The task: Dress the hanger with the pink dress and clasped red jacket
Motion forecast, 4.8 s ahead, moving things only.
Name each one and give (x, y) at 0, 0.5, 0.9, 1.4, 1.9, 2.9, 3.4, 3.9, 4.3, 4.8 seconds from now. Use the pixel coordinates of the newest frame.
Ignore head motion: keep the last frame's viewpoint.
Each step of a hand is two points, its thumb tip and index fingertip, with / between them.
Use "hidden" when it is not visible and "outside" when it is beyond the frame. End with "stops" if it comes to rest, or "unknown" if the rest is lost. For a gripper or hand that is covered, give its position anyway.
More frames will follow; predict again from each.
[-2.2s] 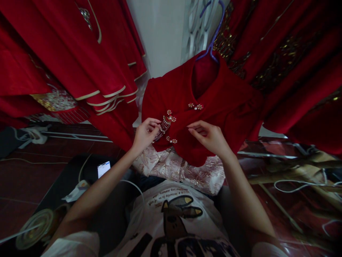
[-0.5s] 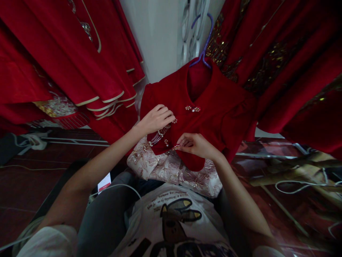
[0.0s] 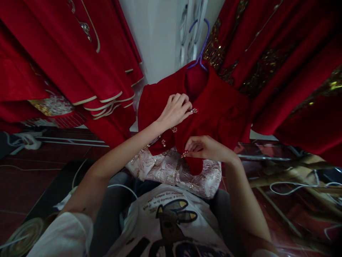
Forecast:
red jacket with clasps: (197, 119) (199, 121) (198, 120) (192, 95) (195, 90) (229, 159) stops
pink brocade dress: (174, 171) (174, 171) (174, 171) (174, 171) (174, 171) (177, 150) (176, 163) (177, 156) (178, 157) (178, 154)
purple wire hanger: (199, 61) (199, 61) (199, 61) (199, 61) (199, 61) (199, 61) (196, 64) (192, 65) (195, 63) (200, 63)
left hand: (191, 112)/(190, 108) (192, 113)/(192, 112) (191, 110)/(191, 113) (162, 106)/(162, 111) (155, 90)/(154, 92) (141, 102)/(139, 105) (181, 117)/(178, 116) (175, 115)/(171, 118) (178, 119)/(174, 121) (166, 103)/(165, 106)
right hand: (187, 155)/(187, 153) (195, 150)/(193, 147) (195, 137)/(195, 136) (190, 113)/(208, 103) (236, 85)/(236, 95) (254, 105)/(249, 101) (232, 136)/(226, 135) (260, 120)/(259, 117) (258, 102)/(257, 97) (234, 90)/(233, 86)

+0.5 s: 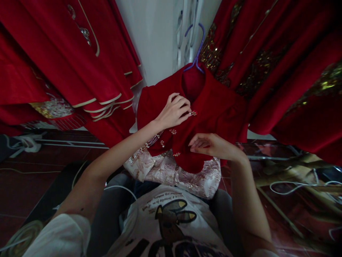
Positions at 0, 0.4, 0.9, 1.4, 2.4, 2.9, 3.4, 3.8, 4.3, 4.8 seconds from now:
red jacket with clasps: (196, 121) (195, 120) (188, 96) (191, 91) (225, 158) stops
pink brocade dress: (173, 173) (173, 173) (173, 173) (173, 173) (175, 150) (175, 163) (175, 157) (176, 157) (176, 154) (176, 150)
purple wire hanger: (195, 64) (195, 64) (195, 64) (195, 64) (195, 64) (192, 66) (188, 67) (191, 66) (196, 66) (196, 65)
left hand: (190, 113)/(190, 112) (189, 111)/(188, 113) (160, 107)/(160, 112) (153, 91)/(152, 93) (140, 104)/(138, 107) (179, 117)/(176, 117) (173, 116)/(169, 119) (176, 119)/(172, 121) (164, 104)/(164, 107) (133, 99)/(135, 103)
right hand: (193, 150)/(191, 147) (192, 137)/(193, 136) (187, 114)/(205, 103) (231, 86)/(232, 95) (249, 106)/(245, 101) (228, 136)/(223, 134) (256, 120)/(255, 117) (253, 102)/(252, 97) (230, 90)/(229, 87) (232, 88)/(231, 84)

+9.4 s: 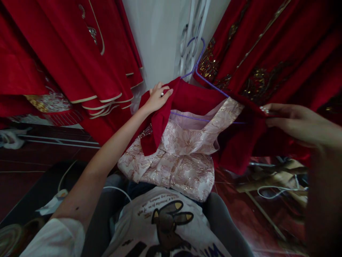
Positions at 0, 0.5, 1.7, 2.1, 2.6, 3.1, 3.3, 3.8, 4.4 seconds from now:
red jacket with clasps: (193, 101) (192, 105) (187, 111) (188, 111) (188, 110) (188, 109) (189, 113) (188, 118) (187, 121)
left hand: (173, 90)/(170, 94) (172, 94)/(168, 96) (178, 118)/(178, 115) (184, 118)/(183, 117) (184, 118)/(183, 119) (186, 119)/(187, 119) (182, 122)/(188, 121) (153, 127)/(155, 125) (162, 135)/(165, 125)
right hand: (261, 122)/(258, 115) (190, 129)/(192, 116) (187, 118)/(186, 113) (189, 115)/(188, 110) (187, 117)/(188, 109) (187, 118)/(189, 108) (177, 133)/(196, 108) (192, 133)/(196, 119) (194, 135)/(192, 125)

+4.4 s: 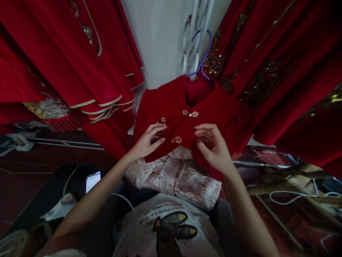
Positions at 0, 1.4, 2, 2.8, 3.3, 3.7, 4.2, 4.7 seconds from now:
left hand: (164, 139)/(168, 128) (161, 125)/(165, 121) (166, 126)/(167, 122) (159, 133)/(160, 127) (159, 152)/(159, 147) (161, 152)/(164, 148) stops
right hand: (200, 140)/(198, 129) (169, 126)/(172, 128) (168, 124)/(174, 125) (176, 132)/(175, 128) (172, 152)/(174, 149) (168, 153)/(172, 151) (167, 150)/(169, 149) (167, 150)/(170, 150)

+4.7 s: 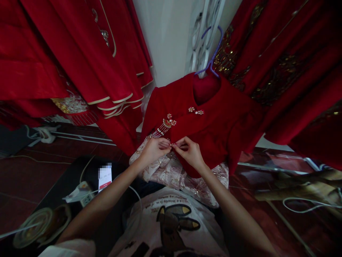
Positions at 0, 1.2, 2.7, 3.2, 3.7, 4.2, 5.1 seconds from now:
red jacket with clasps: (199, 121) (200, 122) (201, 122) (202, 122) (203, 123) (205, 124) (204, 97)
left hand: (170, 149)/(171, 145) (170, 147)/(170, 144) (172, 124)/(174, 122) (175, 123)/(173, 122) (196, 115)/(196, 111) (197, 113)/(198, 114) (172, 102)/(169, 105)
right hand: (174, 146)/(176, 146) (181, 145)/(183, 142) (186, 153)/(188, 151) (185, 151)/(188, 148) (195, 161)/(197, 158) (210, 138)/(210, 137) (210, 116)/(237, 105)

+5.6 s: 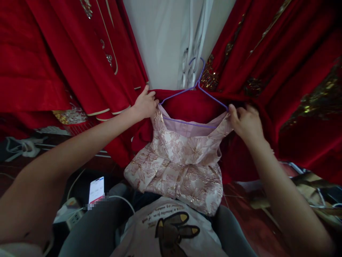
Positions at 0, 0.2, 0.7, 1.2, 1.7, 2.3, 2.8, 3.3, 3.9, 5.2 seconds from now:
red jacket with clasps: (192, 109) (193, 116) (225, 169) (225, 169) (225, 169) (225, 169) (225, 169) (225, 169) (225, 169) (150, 118)
left hand: (160, 107)/(159, 108) (155, 106)/(153, 109) (153, 107)/(152, 110) (162, 132)/(157, 135) (179, 126)/(175, 130) (170, 125)/(164, 129) (179, 130)/(174, 133) (141, 110)/(141, 116) (146, 102)/(147, 109) (165, 87)/(161, 91)
right hand: (230, 108)/(232, 114) (229, 106)/(234, 117) (238, 114)/(236, 112) (236, 139)/(234, 140) unknown

